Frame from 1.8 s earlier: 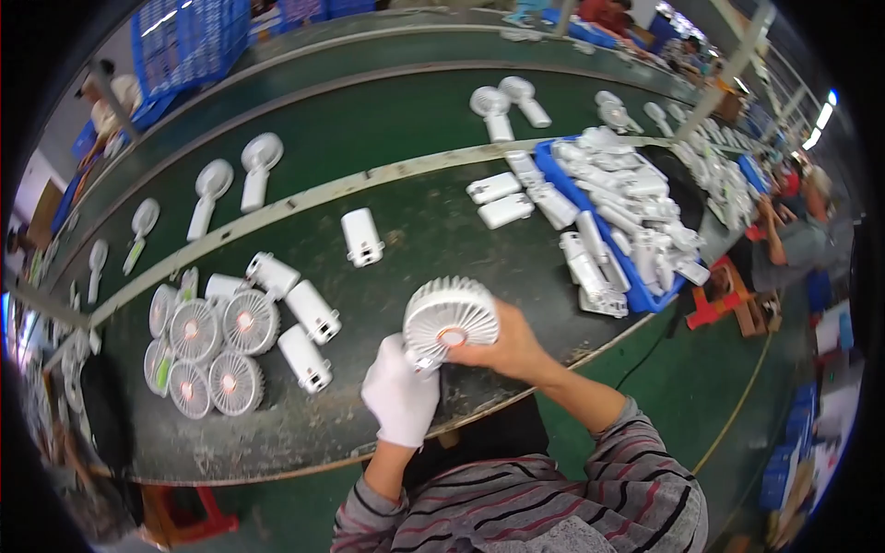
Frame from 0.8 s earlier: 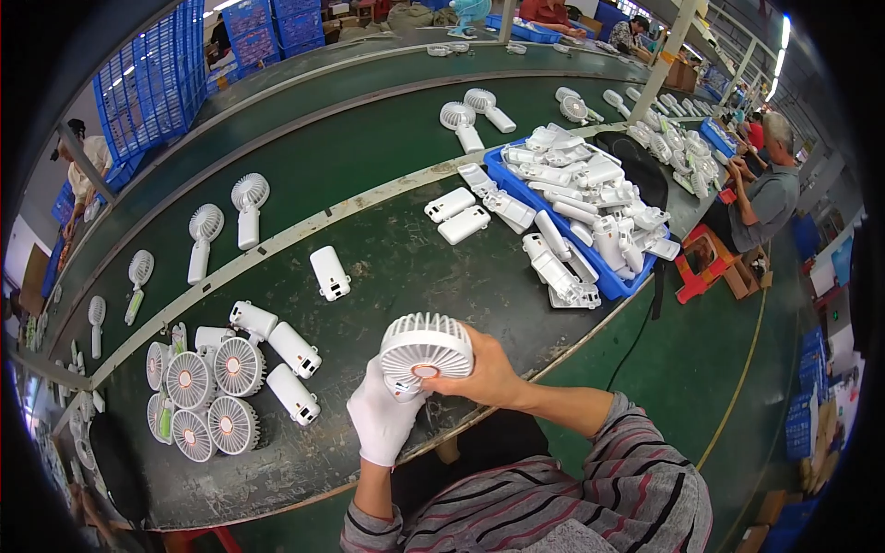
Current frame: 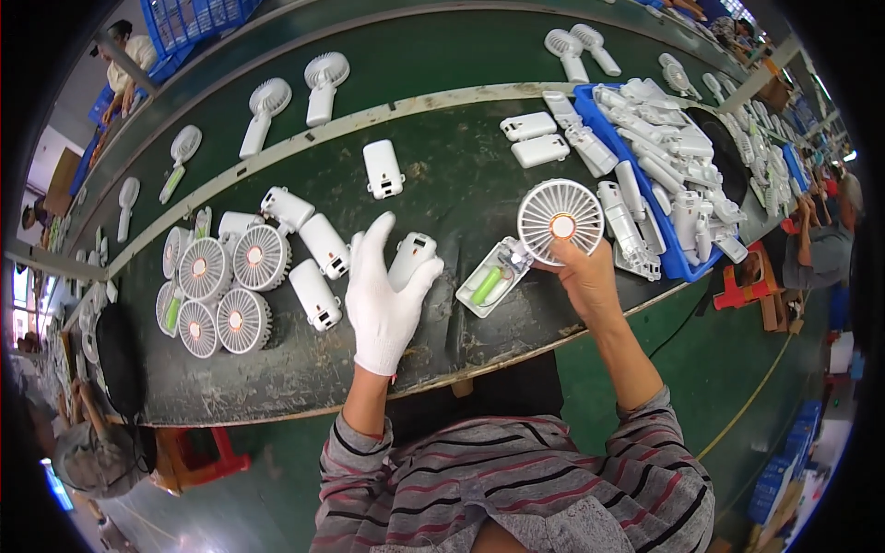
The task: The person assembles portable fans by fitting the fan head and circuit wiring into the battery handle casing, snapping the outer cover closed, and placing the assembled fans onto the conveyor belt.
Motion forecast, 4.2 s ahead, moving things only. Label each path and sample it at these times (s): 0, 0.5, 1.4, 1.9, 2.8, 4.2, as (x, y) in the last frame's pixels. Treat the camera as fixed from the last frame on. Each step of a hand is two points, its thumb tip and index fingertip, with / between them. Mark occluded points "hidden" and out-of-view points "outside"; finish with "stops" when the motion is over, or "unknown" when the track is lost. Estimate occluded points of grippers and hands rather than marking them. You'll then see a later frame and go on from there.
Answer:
white handheld fan: (542, 238) (506, 267) (475, 276) (459, 264) stops
left hand: (436, 267)/(391, 220) (477, 272)/(502, 292) (473, 294)/(488, 293) (464, 277)/(479, 278) (459, 276)/(479, 273) (469, 280)/(487, 278)
right hand: (553, 242)/(548, 216) (517, 266)/(507, 241) (481, 265)/(481, 262) (486, 298)/(487, 273) (480, 289)/(484, 278) (484, 287)/(474, 280)

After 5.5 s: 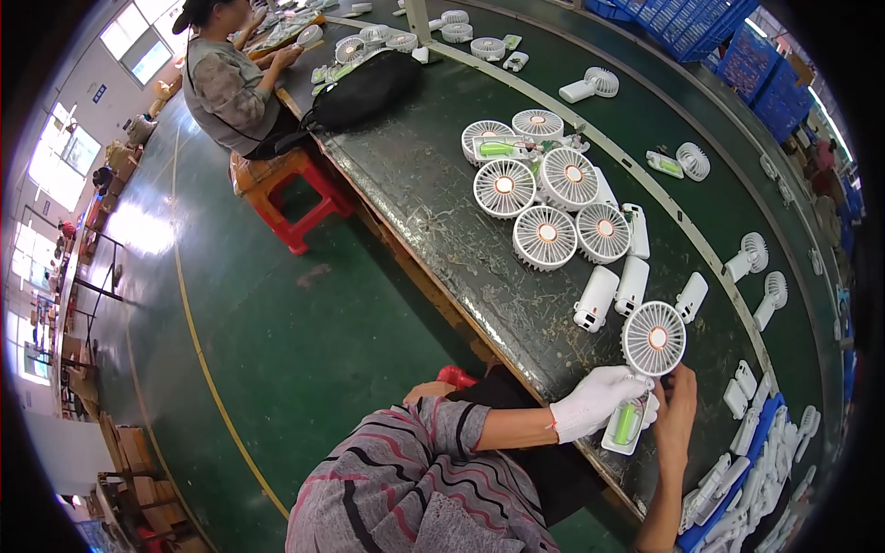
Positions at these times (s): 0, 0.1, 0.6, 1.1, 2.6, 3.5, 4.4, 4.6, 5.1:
white handheld fan: (646, 362) (645, 358) (652, 372) (667, 379) (674, 379) (716, 318) (693, 163) stops
white handle cover: hidden hidden (679, 420) (695, 435) (659, 427) (699, 376) (683, 171) stops
white handheld fan: (683, 163) (683, 163) (683, 163) (683, 163) (683, 163) (683, 163) (745, 244) (759, 241) (757, 333)
left hand: (643, 384)/(652, 387) (641, 378)/(650, 379) (644, 391)/(652, 394) (660, 395)/(666, 396) (656, 421)/(672, 401) (663, 383)/(672, 367) (641, 400)/(653, 394) (642, 399)/(654, 396) (671, 371)/(683, 330)
right hand: (661, 385)/(671, 366) (653, 376)/(664, 357) (669, 439)/(692, 407) (680, 454)/(706, 428) (633, 440)/(631, 438) (705, 390)/(686, 402) (740, 232)/(766, 237) (756, 230)/(781, 231) (798, 344)/(790, 295)

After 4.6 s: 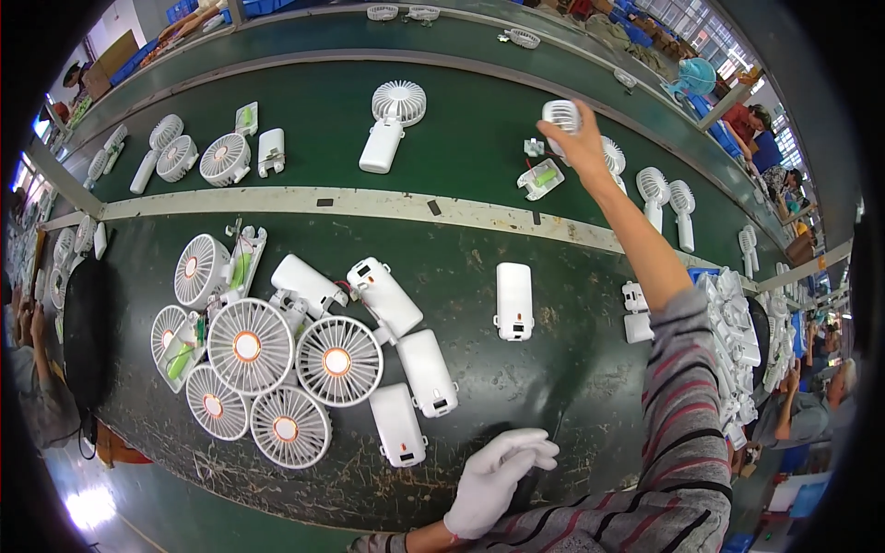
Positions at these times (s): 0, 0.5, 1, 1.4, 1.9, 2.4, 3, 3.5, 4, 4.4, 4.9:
white handheld fan: (555, 135) (654, 357) (615, 464) (638, 503) (600, 498) (584, 486) (561, 473) (550, 469) (556, 470) stops
left hand: (529, 455)/(541, 433) (533, 463)/(519, 390) (513, 502)/(572, 471) (528, 454)/(535, 450) (561, 503)/(575, 470) (551, 465)/(569, 466) (550, 455)/(546, 445) (535, 443)/(549, 440) (537, 445)/(555, 442) (533, 448)/(547, 443) (542, 444)/(553, 442)
right hand: (544, 128)/(577, 103) (717, 338)/(669, 257) (648, 392)/(628, 351) (666, 470)/(660, 408) (615, 428)/(597, 401) (590, 431)/(575, 404) (563, 466)/(575, 451) (589, 438)/(584, 420) (561, 453)/(574, 422) (556, 456)/(561, 448) (566, 474)/(568, 469)

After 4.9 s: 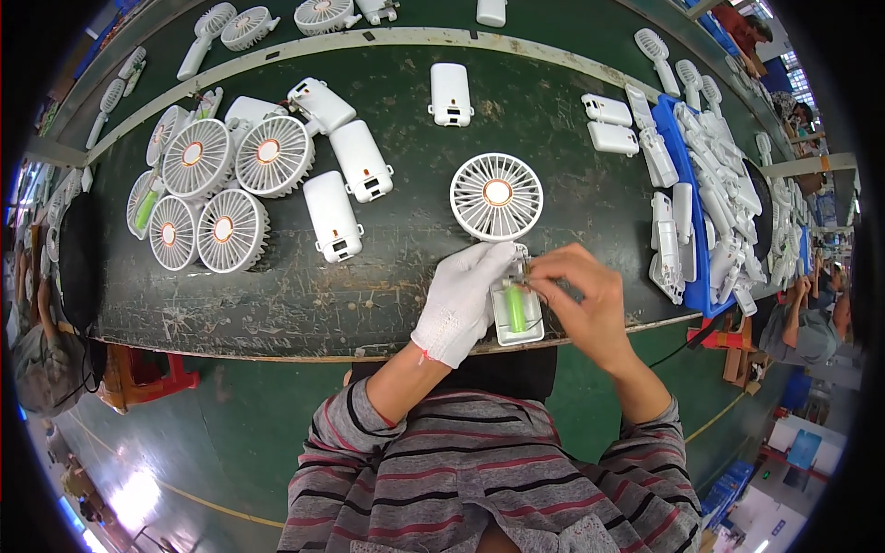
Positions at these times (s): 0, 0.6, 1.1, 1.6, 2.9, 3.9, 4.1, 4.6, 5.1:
white handheld fan: (502, 231) (509, 234) (513, 236) (512, 236) (509, 236) (506, 240) (506, 236) (502, 213) (504, 210)
left hand: (504, 244)/(520, 247) (499, 242)/(525, 253) (501, 248)/(521, 258) (511, 255)/(526, 261) (515, 254)/(525, 261) (513, 265)/(521, 266) (510, 255)/(522, 259) (510, 231)/(519, 235) (513, 227)/(526, 228)
right hand: (537, 282)/(537, 273) (539, 262)/(536, 255) (541, 271)/(534, 264) (541, 281)/(532, 274) (521, 293)/(534, 279) (525, 270)/(533, 270) (524, 266)/(531, 265) (531, 259)/(533, 246) (534, 251)/(538, 241)

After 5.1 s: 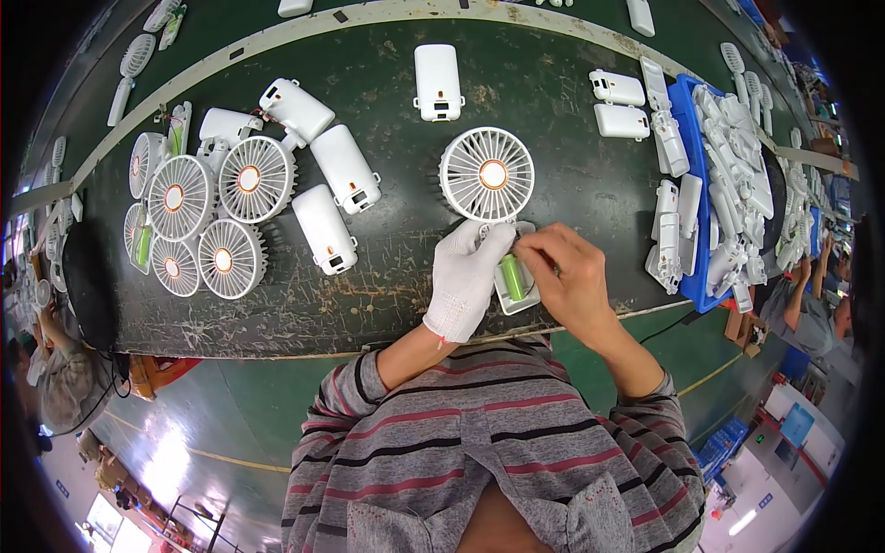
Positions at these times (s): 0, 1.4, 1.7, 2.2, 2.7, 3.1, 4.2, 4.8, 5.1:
white handheld fan: (495, 209) (459, 165) (458, 160) (470, 163) (505, 184) (525, 236) outside outside outside
white handle cover: (621, 122) (586, 142) (562, 185) (519, 205) (542, 239) (566, 306) outside outside outside
white fan with open battery handle: outside outside outside outside outside outside outside (656, 25) outside
left hand: (504, 228)/(518, 226) (474, 173)/(486, 163) (468, 161)/(491, 156) (516, 178)/(518, 166) (537, 212)/(551, 180) (545, 260)/(548, 222) (494, 103)/(519, 85) (512, 113)/(537, 99) (496, 109)/(520, 95)
right hand: (525, 252)/(529, 243) (587, 163)/(598, 129) (564, 207)/(575, 162) (534, 228)/(533, 186) (523, 264)/(524, 255) (529, 294)/(535, 285) outside/(430, 3) (639, 31)/(670, 22) outside

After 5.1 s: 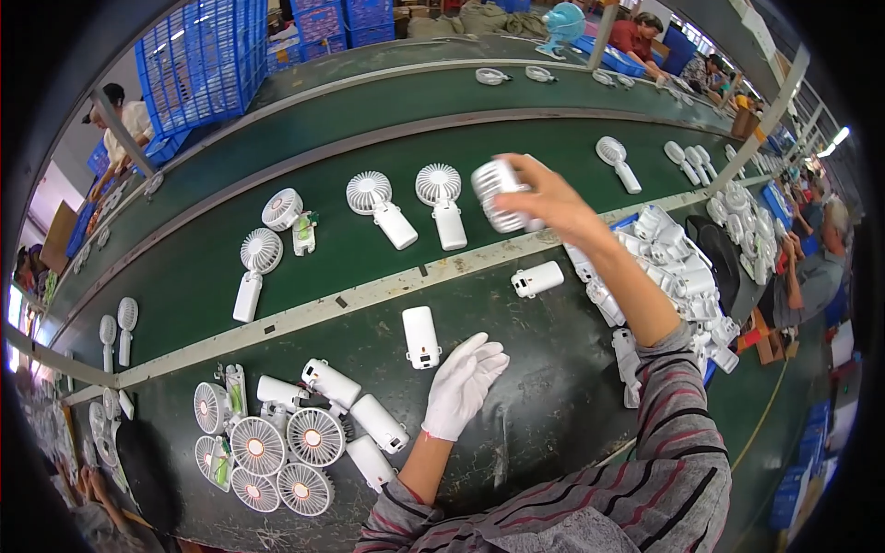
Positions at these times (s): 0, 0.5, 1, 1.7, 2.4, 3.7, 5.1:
white fan with open battery handle: (503, 195) (357, 391) (375, 364) stops
white fan with open battery handle: (409, 312) (409, 312) (530, 196) (369, 270) (376, 452) stops
white fan with open battery handle: (288, 216) (288, 216) (288, 216) (288, 216) (374, 179) (519, 335) (575, 354)
left hand: (471, 358)/(485, 336) (475, 361)/(486, 340) (479, 356)/(494, 334) (486, 345)/(497, 326) (491, 335)/(506, 316) (487, 347)/(528, 338) (511, 418)/(511, 395)
right hand: (496, 204)/(497, 164) (367, 390)/(329, 330) (517, 215)/(523, 178) (391, 255)/(370, 203) (364, 161)/(372, 138) (543, 304)/(526, 288) (604, 337)/(578, 310)

